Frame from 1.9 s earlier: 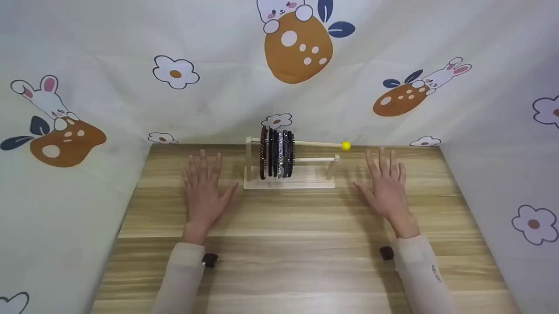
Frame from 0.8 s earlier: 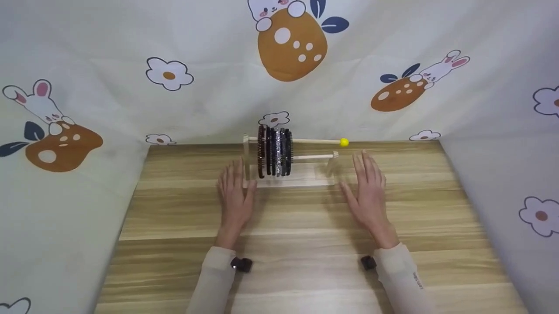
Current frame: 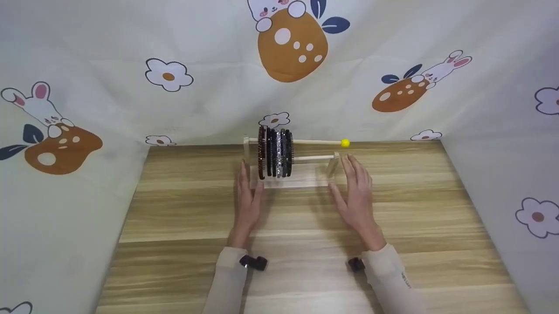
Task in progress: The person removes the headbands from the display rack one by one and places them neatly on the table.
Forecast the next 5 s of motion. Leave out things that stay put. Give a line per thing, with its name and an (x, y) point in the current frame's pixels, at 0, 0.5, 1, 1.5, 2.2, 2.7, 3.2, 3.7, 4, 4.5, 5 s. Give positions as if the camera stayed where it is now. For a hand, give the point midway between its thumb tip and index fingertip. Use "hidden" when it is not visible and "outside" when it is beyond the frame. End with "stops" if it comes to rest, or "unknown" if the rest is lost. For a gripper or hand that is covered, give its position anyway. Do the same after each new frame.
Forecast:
right hand: (333, 172) (324, 171) (316, 172) (310, 168) (298, 160) (290, 158) (287, 157) (288, 157) (291, 157) (295, 156) (299, 155)

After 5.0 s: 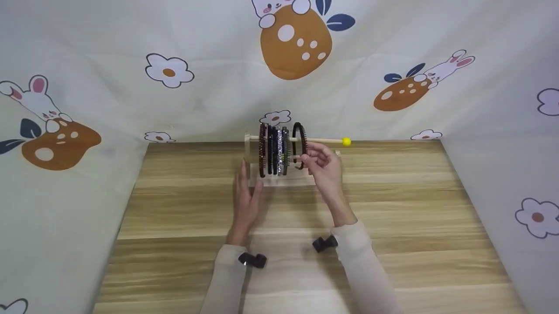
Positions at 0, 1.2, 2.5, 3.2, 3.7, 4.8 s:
black toothed headband: (300, 146) (306, 141) (314, 137) (324, 135) (329, 135) (339, 133)
right hand: (300, 153) (308, 151) (316, 147) (327, 146) (332, 146) (343, 145)

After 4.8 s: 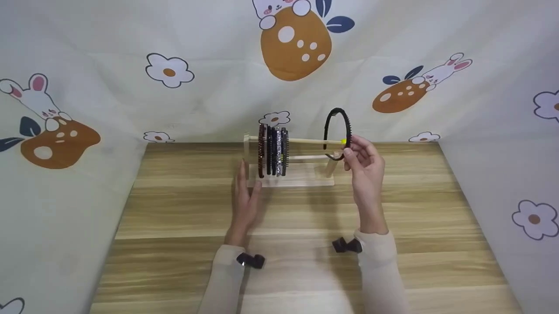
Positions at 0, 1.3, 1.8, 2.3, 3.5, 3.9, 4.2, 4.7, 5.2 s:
black toothed headband: (338, 134) (355, 134) (359, 135) (363, 140) (375, 149) (376, 150) (374, 152) stops
right hand: (342, 146) (359, 145) (363, 148) (363, 152) (375, 165) (378, 165) (379, 169) (379, 172) (376, 177)

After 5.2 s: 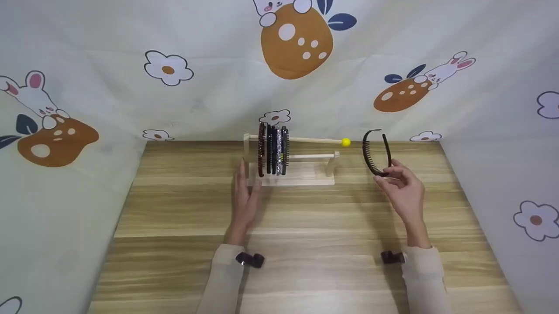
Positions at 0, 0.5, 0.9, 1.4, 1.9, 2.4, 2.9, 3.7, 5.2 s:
black toothed headband: (376, 154) (374, 158) (367, 163) (362, 167) (359, 169) (357, 170) (356, 171) stops
right hand: (377, 177) (377, 182) (373, 186) (369, 189) (368, 191) (366, 190) (363, 191) (362, 192) (366, 172)

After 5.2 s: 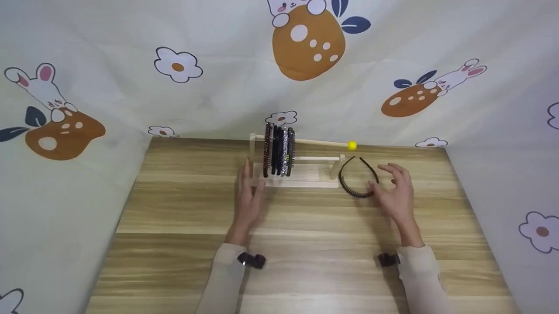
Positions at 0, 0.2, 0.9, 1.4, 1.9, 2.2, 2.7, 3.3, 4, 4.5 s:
right hand: (371, 177) (374, 175) (368, 173) (358, 175) (354, 172) (347, 172) (334, 169) (323, 166) (312, 165) (304, 164)

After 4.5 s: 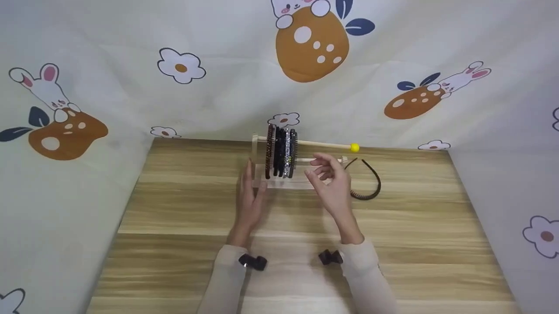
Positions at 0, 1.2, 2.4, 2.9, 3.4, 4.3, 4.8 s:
dark gray toothed headband: (293, 154) (293, 154) (295, 153) (296, 152) (299, 151) (305, 146) (311, 144)
right hand: (307, 165) (293, 160) (292, 160) (294, 159) (298, 158) (308, 154) (314, 153)

